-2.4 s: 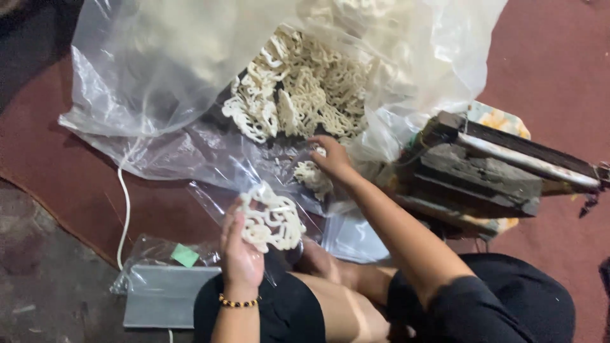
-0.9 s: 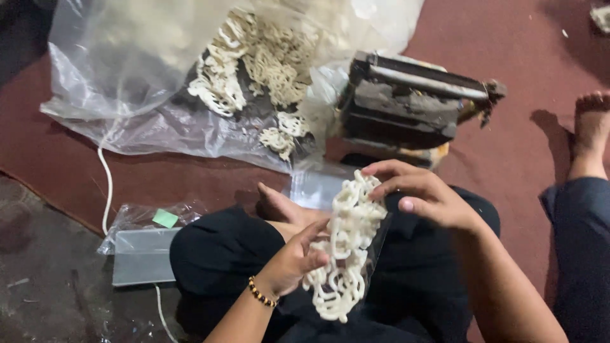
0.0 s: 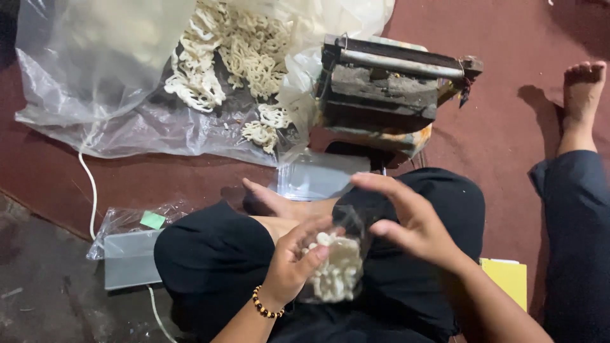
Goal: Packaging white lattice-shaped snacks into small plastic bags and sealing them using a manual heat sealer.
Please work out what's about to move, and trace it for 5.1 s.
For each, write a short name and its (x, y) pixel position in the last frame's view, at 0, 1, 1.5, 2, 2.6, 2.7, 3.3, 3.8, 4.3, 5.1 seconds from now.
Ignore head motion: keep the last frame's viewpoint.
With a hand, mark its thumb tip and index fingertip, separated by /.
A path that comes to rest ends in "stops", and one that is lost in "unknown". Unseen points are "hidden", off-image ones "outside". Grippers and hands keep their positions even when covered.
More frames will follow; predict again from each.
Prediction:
small clear plastic bag: (334, 257) (360, 178) (388, 125) (385, 124) (363, 199) (357, 207) (408, 115) hidden hidden hidden
white lattice snack: (333, 276) (360, 188) (387, 135) (382, 133) (362, 204) (349, 215) (403, 125) hidden hidden hidden
white lattice snack: (335, 259) (361, 183) (388, 125) (384, 123) (363, 196) (352, 208) (406, 115) hidden hidden hidden
small clear plastic bag: hidden hidden hidden hidden hidden hidden hidden (319, 181) (302, 183) (254, 173)
white lattice snack: hidden hidden hidden hidden hidden hidden hidden (259, 63) (259, 63) (230, 55)
left hand: (326, 253)/(333, 221) (329, 176)/(338, 158) (365, 85)/(365, 87) (360, 82)/(360, 85) (344, 175)/(348, 170) (311, 184)/(316, 181) (261, 181)/(289, 169) (310, 183)/(305, 170) (281, 184)/(282, 172) (251, 171)/(245, 165)
right hand: (364, 234)/(353, 203) (397, 185)/(396, 177) (428, 90)/(426, 93) (426, 86)/(425, 90) (380, 168)/(380, 169) (396, 169)/(390, 173) (451, 148)/(429, 134) (377, 184)/(368, 169) (327, 193)/(326, 187) (265, 97)/(263, 74)

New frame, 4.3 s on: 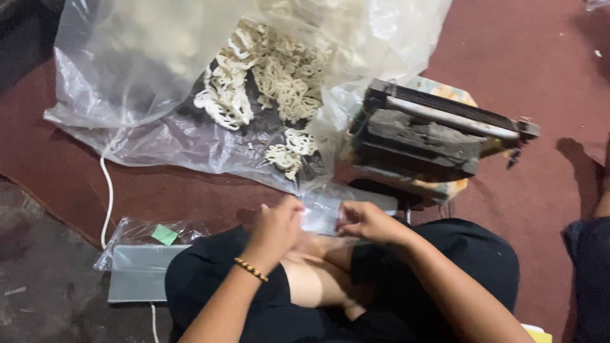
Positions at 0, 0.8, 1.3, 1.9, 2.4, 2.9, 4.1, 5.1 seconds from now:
small clear plastic bag: (321, 217) (274, 202) (271, 210) (308, 249) (322, 255) (318, 249) (303, 228) (204, 227)
white lattice snack: (298, 99) (263, 81) (276, 147) (362, 284) (353, 298) (346, 284) (324, 259) (207, 223)
left hand: (300, 217)/(303, 205) (271, 200)/(266, 193) (260, 203)/(265, 194) (295, 238)/(302, 221) (305, 237)/(310, 224) (307, 252)/(310, 229) (90, 206)/(104, 201) (202, 243)/(190, 224)
right hand: (345, 230)/(345, 223) (288, 119)/(288, 96) (302, 165)/(292, 155) (332, 243)/(336, 231) (328, 256)/(330, 243) (330, 251)/(330, 231) (319, 239)/(324, 234) (328, 235)/(317, 199)

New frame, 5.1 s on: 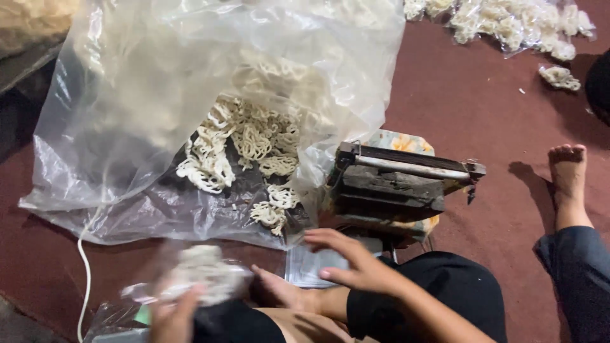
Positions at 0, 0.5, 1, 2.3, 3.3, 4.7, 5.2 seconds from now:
small clear plastic bag: (195, 276) (161, 283) (122, 291) (320, 257) outside (374, 297) (384, 283)
white lattice snack: (202, 274) (171, 286) (137, 298) (321, 259) outside (378, 326) (387, 304)
white lattice snack: (282, 196) (282, 196) (282, 196) (352, 214) outside (374, 297) (382, 279)
right hand: (323, 273)/(309, 238) (490, 313)/(482, 294) (347, 272)/(337, 258) (375, 232)/(374, 195) outside (404, 287)/(411, 255) (390, 284)/(391, 253)

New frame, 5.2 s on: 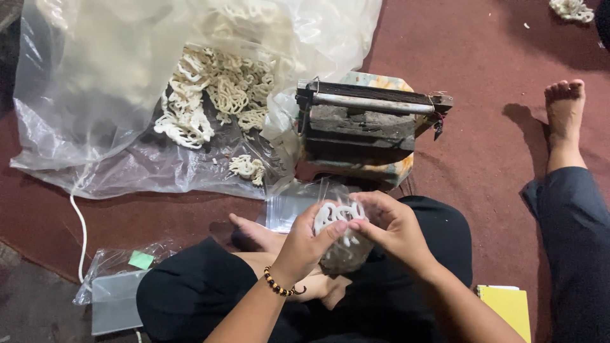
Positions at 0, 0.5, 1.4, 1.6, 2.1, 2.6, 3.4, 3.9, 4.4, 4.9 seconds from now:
small clear plastic bag: (341, 229) (349, 228) (351, 225) (349, 225) (343, 226) (340, 216) (347, 212) (354, 213) (359, 206) (364, 169)
white lattice snack: (343, 248) (349, 241) (349, 237) (348, 238) (343, 239) (339, 228) (344, 223) (353, 223) (358, 214) (363, 176)
white lattice snack: (339, 225) (349, 223) (352, 226) (350, 227) (344, 229) (341, 218) (347, 216) (356, 214) (360, 208) (365, 166)
left hand: (349, 226)/(346, 208) (349, 216)/(353, 195) (325, 193)/(338, 194) (323, 194)/(336, 193) (327, 196)/(337, 192) (316, 199)/(319, 193) (313, 194)/(313, 185) (315, 191)/(316, 170) (327, 200)/(331, 183) (340, 144)/(342, 148)
right hand: (348, 229)/(350, 201) (373, 210)/(365, 199) (383, 205)/(377, 200) (376, 206)/(372, 206) (365, 212)/(367, 217) (387, 200)/(374, 200) (390, 200)/(394, 184) (402, 198)/(408, 172) (397, 217)/(398, 201) (401, 143)/(398, 139)

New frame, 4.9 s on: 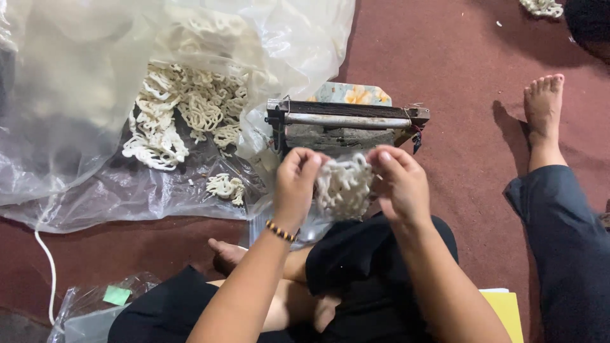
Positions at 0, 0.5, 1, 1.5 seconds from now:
small clear plastic bag: (344, 183) (342, 159) (338, 176) (291, 262)
white lattice snack: (343, 191) (341, 165) (336, 183) (286, 271)
white lattice snack: (345, 180) (343, 155) (338, 173) (288, 263)
left hand: (318, 158)/(321, 163) (312, 127)/(313, 129) (310, 146)/(312, 147) (235, 256)/(239, 250)
right hand: (381, 154)/(378, 150) (378, 127)/(378, 130) (376, 146)/(377, 140) (360, 241)/(354, 233)

